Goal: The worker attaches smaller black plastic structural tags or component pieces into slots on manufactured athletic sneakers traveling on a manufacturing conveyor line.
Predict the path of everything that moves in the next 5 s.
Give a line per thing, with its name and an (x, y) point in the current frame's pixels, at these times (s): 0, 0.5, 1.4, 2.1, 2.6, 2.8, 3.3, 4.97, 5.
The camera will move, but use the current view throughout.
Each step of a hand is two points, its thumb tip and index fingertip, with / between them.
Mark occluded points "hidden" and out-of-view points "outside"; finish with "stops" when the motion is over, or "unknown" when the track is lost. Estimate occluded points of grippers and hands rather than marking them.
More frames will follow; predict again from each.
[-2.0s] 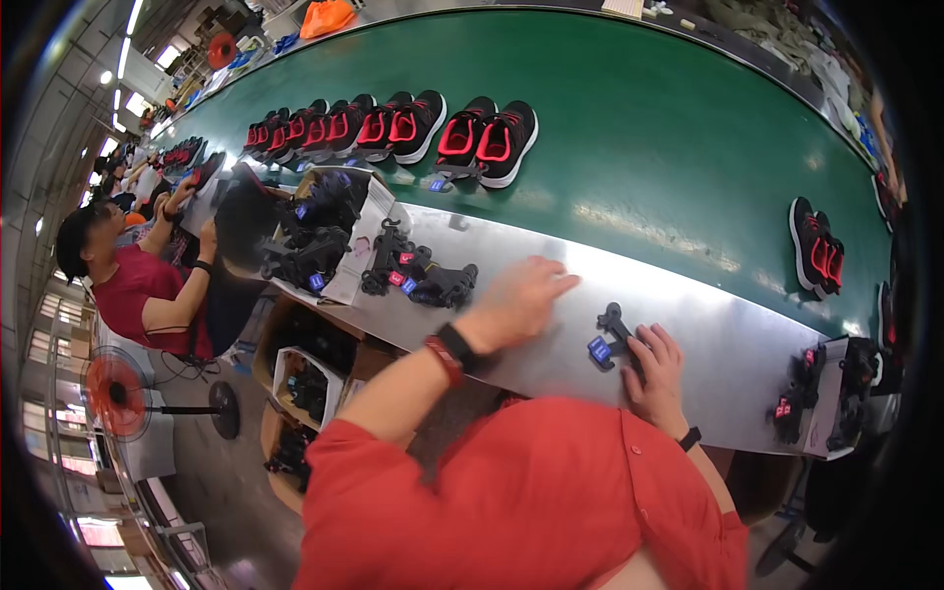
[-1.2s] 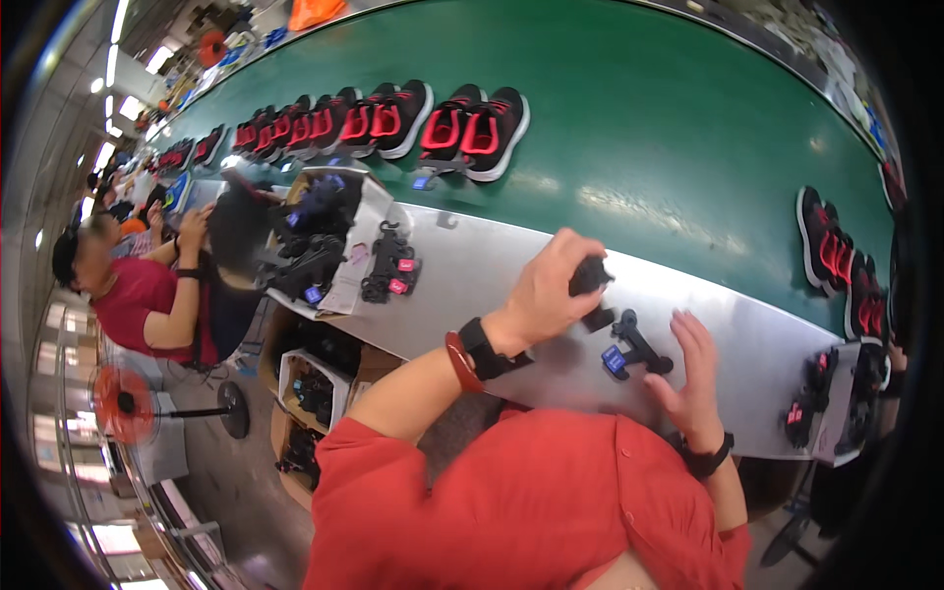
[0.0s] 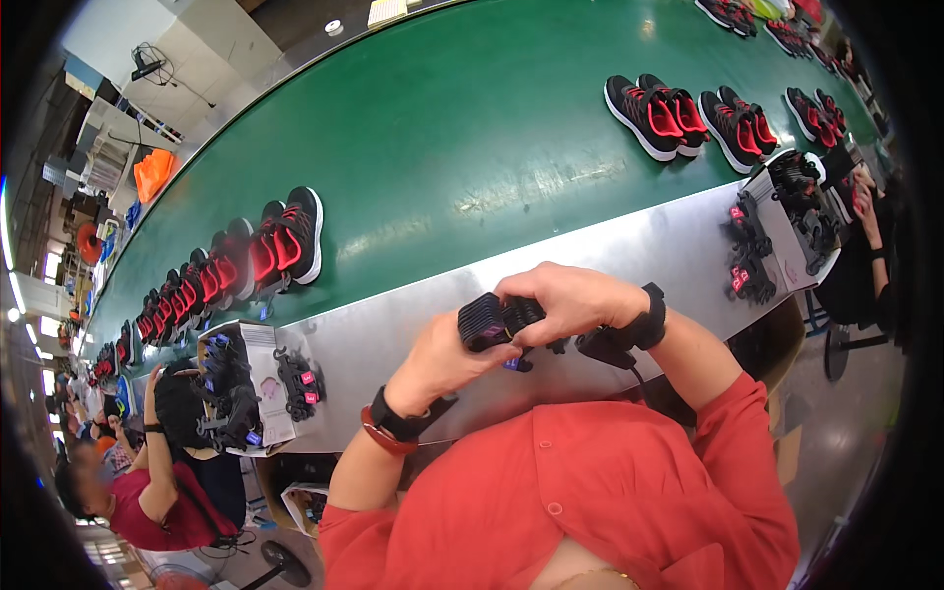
stack of black plastic hangers with blue labels: (499, 320) (467, 299) (534, 339) (548, 289) (638, 293) (606, 271) (584, 290) (612, 275) (612, 275)
black and red sneaker: (642, 118) (642, 118) (642, 118) (642, 118) (642, 118) (642, 118) (642, 118) (560, 116) (556, 115)
left hand: (515, 346)/(501, 322) (487, 311)/(503, 301) (550, 361)/(539, 322) (551, 293)/(536, 260) (619, 317)/(633, 268) (527, 331)/(547, 262) (537, 336)/(547, 312) (559, 186)/(563, 178) (551, 186)/(556, 178)
right hand: (520, 339)/(500, 308) (512, 314)/(489, 291) (604, 275)/(598, 263) (700, 346)/(703, 344) (629, 295)/(616, 252) (600, 269)/(586, 257) (592, 293)/(591, 281) (601, 207)/(593, 209) (597, 207)/(587, 210)

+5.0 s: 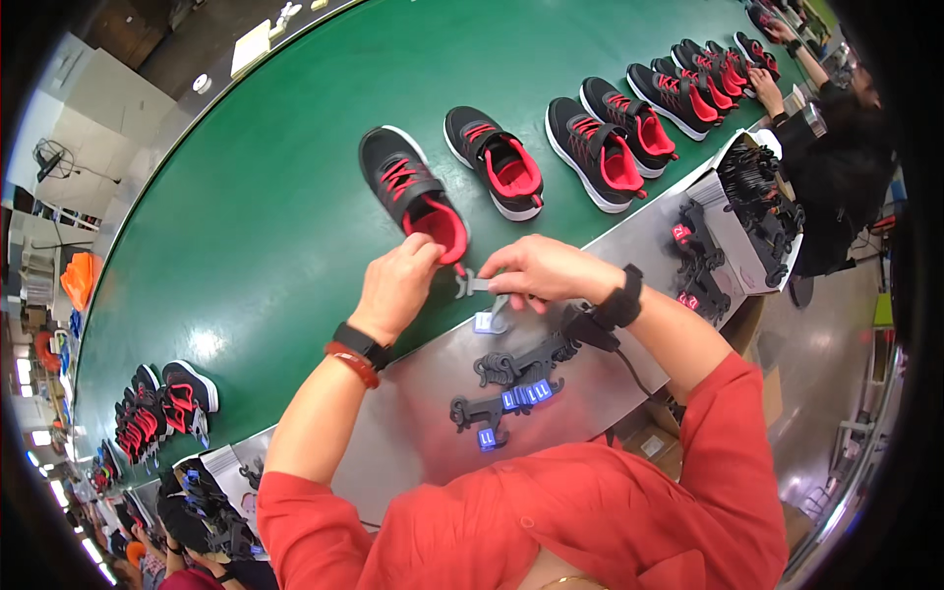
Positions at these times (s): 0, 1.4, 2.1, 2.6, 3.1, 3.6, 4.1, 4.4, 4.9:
black and red sneaker: (416, 195) (338, 244) (303, 263) (292, 267) (265, 297) stops
black and red sneaker: (494, 162) (378, 208) (237, 336) stops
black and red sneaker: (593, 153) (593, 153) (557, 178) (425, 188) (363, 221) (363, 221) (345, 233) (337, 235) (328, 235)
black and red sneaker: (628, 127) (628, 127) (595, 136) (458, 138) (405, 190) stops
black plastic hanger with blue label: (491, 294) (354, 331) (349, 323) (338, 336) (240, 415) stops
black plastic hanger with blue label: hidden hidden hidden hidden hidden (521, 346) (503, 329) (417, 314) (383, 322)
left hand: (436, 263)/(440, 253) (371, 299)/(379, 281) (332, 310)/(341, 301) (323, 314)/(328, 307) (293, 337)/(299, 304) (361, 273)/(359, 246) (379, 301)/(382, 294) (370, 300)/(371, 292) (357, 288)/(355, 280)
right hand: (493, 285)/(485, 281) (417, 261)/(403, 240) (570, 231)/(571, 184) (437, 226)/(440, 201) (513, 339)/(506, 323) (543, 353)/(525, 328) (512, 323)/(517, 315) (425, 301)/(427, 305) (395, 312)/(395, 314)

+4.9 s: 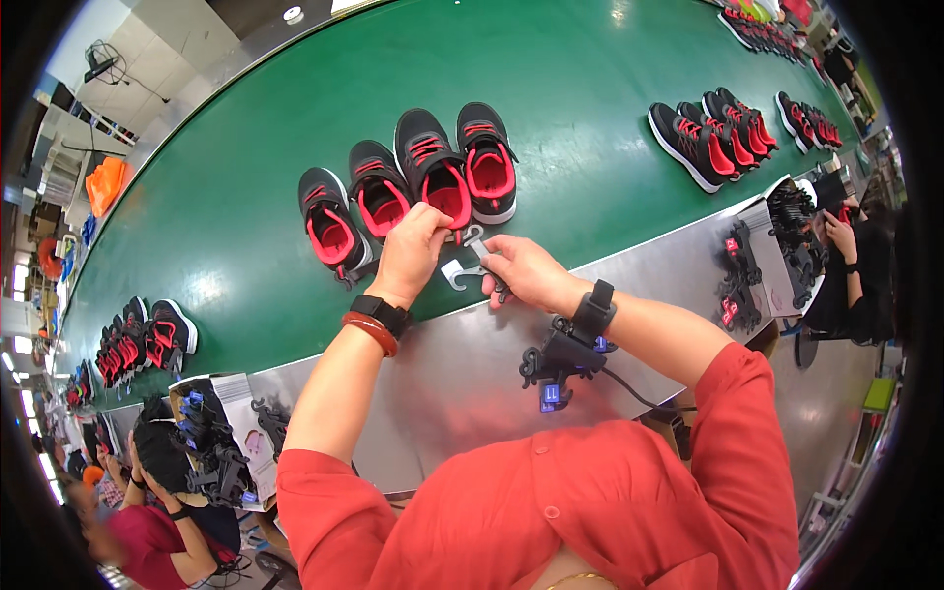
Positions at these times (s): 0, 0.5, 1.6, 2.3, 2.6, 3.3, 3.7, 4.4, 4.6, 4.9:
black and red sneaker: (434, 170) (427, 179) (407, 190) (388, 194) (382, 197) (379, 214) stops
black and red sneaker: (487, 162) (487, 162) (463, 153) (453, 183) stops
black and red sneaker: (687, 145) (687, 145) (687, 145) (653, 154) (644, 154) (509, 170) (498, 171) (478, 170) (484, 175) (470, 179)
black and red sneaker: (715, 137) (715, 137) (715, 137) (685, 139) (677, 143) (557, 166) (557, 166) (557, 166) (557, 166) (533, 168)
black plastic hanger with blue label: (475, 263) (473, 267) (437, 239) (442, 250) (435, 253) (432, 265) stops
black plastic hanger with blue label: hidden hidden hidden hidden hidden hidden (597, 305) (519, 273) (514, 260) (508, 229)
left hand: (446, 229)/(448, 221) (444, 254)/(467, 224) (418, 251)/(435, 228) (398, 262)/(406, 250) (394, 265)/(402, 251) (405, 274)/(423, 244) (492, 220)/(501, 200) (490, 235)/(496, 218) (499, 252)/(526, 217) (473, 247)/(499, 214)
right hand: (481, 260)/(476, 265) (475, 256)/(468, 261) (474, 216)/(467, 196) (682, 172)/(698, 161) (671, 161)/(678, 150) (596, 282)/(589, 265) (618, 311)/(619, 298) (533, 274)/(518, 258) (534, 248)/(520, 245) (548, 228)/(538, 205)

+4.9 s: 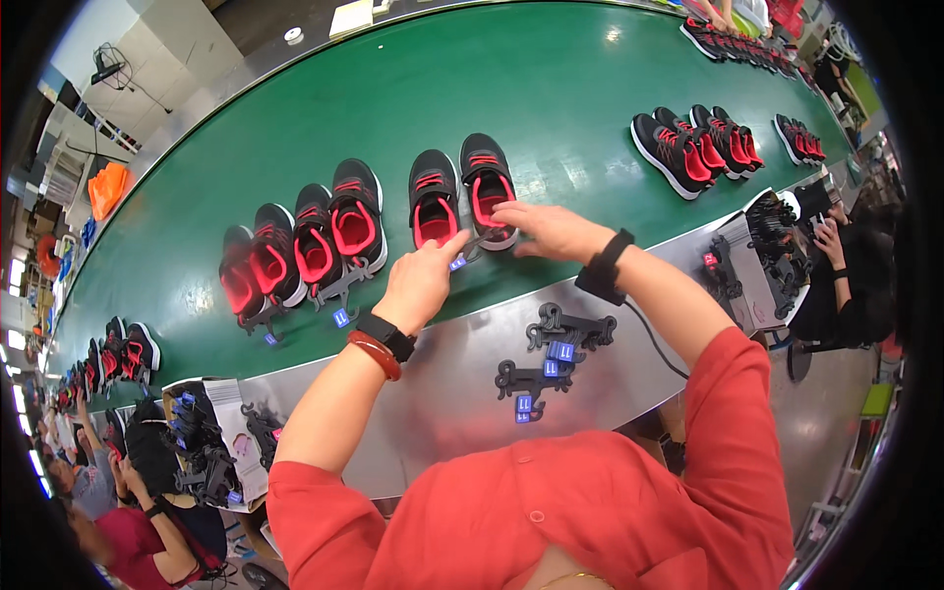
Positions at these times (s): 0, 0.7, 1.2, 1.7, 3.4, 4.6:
black and red sneaker: (434, 201) (432, 198) (408, 199) (397, 204) (379, 229) (379, 229)
black and red sneaker: (488, 189) (504, 167) (431, 216) stops
black and red sneaker: (668, 155) (668, 155) (668, 155) (646, 165) (487, 204) (474, 214)
black and red sneaker: (690, 145) (690, 145) (690, 145) (677, 161) (523, 191) (539, 187)
black plastic hanger with blue label: (472, 249) (474, 249) (458, 255) (444, 263) (420, 276) (420, 276)
black plastic hanger with blue label: hidden hidden hidden hidden (525, 301) (510, 257)
left hand: (436, 267)/(463, 234) (442, 261)/(458, 242) (408, 267)/(420, 254) (398, 272)/(411, 254) (488, 268)/(491, 256) (479, 269)/(490, 256)
right hand: (510, 248)/(501, 225) (492, 227)/(495, 218) (668, 157)/(678, 137) (652, 178)/(666, 164) (530, 301)/(517, 287) (529, 250)/(534, 236)

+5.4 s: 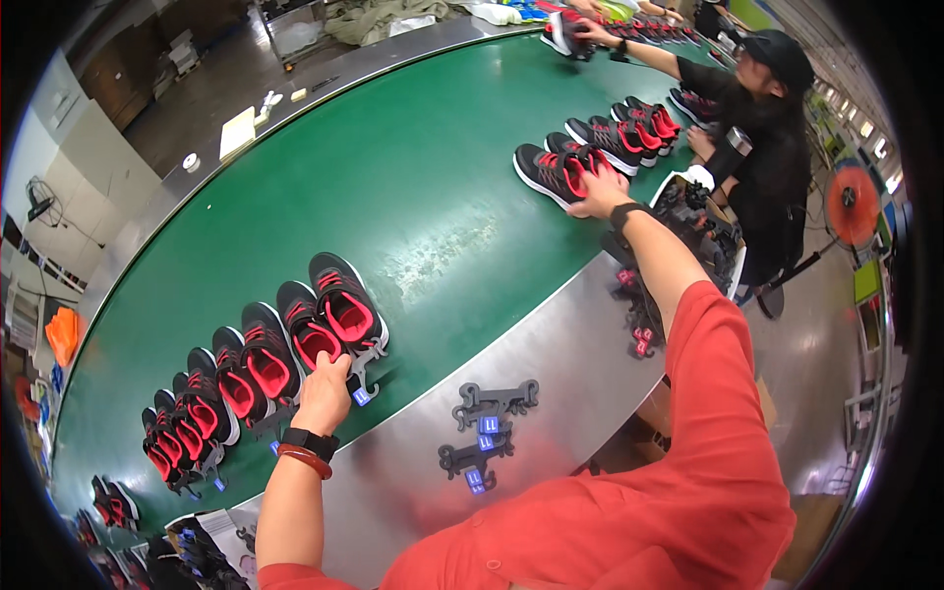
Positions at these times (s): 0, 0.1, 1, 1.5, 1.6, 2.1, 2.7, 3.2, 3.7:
black and red sneaker: (311, 327) (307, 328) (269, 401) stops
black and red sneaker: (550, 177) (549, 177) (398, 282) (394, 281) (392, 279) (383, 284) (371, 305) (357, 321) (339, 315)
black and red sneaker: (580, 159) (578, 161) (430, 268) (430, 268) (430, 268) (430, 268) (418, 274) (410, 272) (346, 339)
black plastic hanger with blue label: (363, 369) (363, 369) (332, 395) stops
black plastic hanger with blue label: hidden hidden hidden (483, 396) (461, 358) (434, 366) (411, 345) (396, 359) (387, 368)
left hand: (339, 379)/(345, 368) (340, 381)/(345, 370) (318, 389)/(325, 353) (411, 320)/(408, 303) (413, 321)/(408, 310) (406, 332)/(405, 319) (395, 353)/(407, 328) (391, 356)/(398, 341) (365, 360)/(367, 358)
right hand: (571, 214)/(583, 181) (575, 222)/(582, 197) (496, 366)/(489, 348) (502, 377)/(500, 368) (486, 353)/(479, 345) (451, 356)/(439, 348) (452, 308)/(449, 292) (433, 321)/(427, 311) (510, 210)/(503, 187)

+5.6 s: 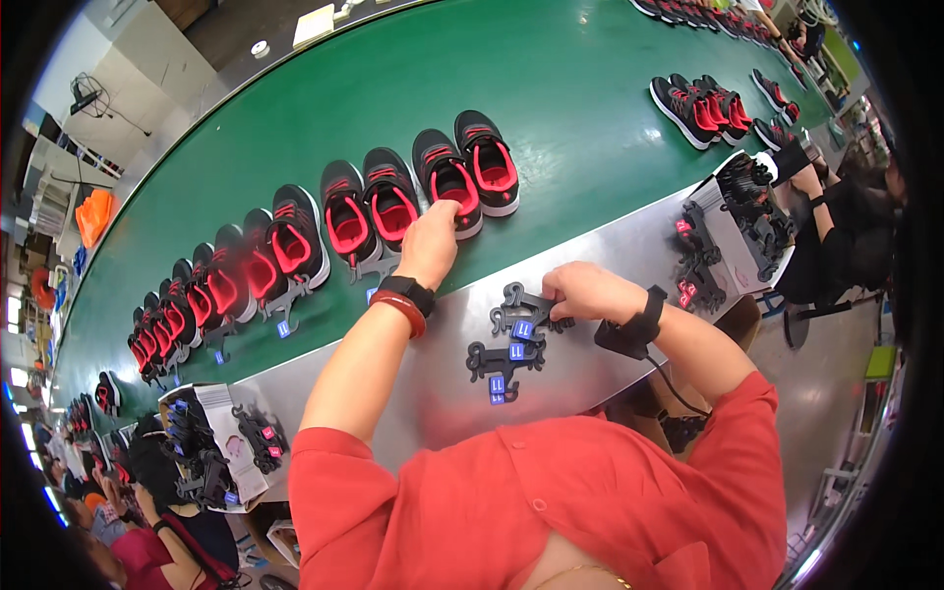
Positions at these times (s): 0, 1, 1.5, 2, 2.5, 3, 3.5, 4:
black and red sneaker: (447, 183) (439, 185) (429, 193) (423, 192) (402, 187) (392, 194) (390, 193) (385, 190)
black and red sneaker: (487, 162) (487, 162) (478, 169) (492, 150) (433, 178) stops
black and red sneaker: (683, 112) (683, 112) (683, 112) (683, 112) (683, 112) (603, 125) (512, 148) (497, 169)
black and red sneaker: (705, 109) (705, 109) (705, 109) (705, 109) (705, 109) (622, 104) (558, 135) (533, 156)
black plastic hanger with blue label: (531, 304) (477, 278) (466, 234) (462, 234) (436, 236) (430, 251) (432, 242) (420, 242)
left hand: (449, 226)/(457, 205) (455, 254)/(475, 226) (441, 248)/(456, 228) (442, 248)/(454, 229) (412, 245)/(423, 234) (404, 254)/(414, 244) (405, 249)/(414, 237) (391, 241)/(412, 216)
right hand: (557, 316)/(557, 299) (491, 273)/(477, 260) (497, 219)/(494, 201) (487, 219)/(487, 205) (616, 122)/(623, 97) (624, 145)/(634, 136) (542, 156)/(554, 156) (556, 303)/(559, 284)

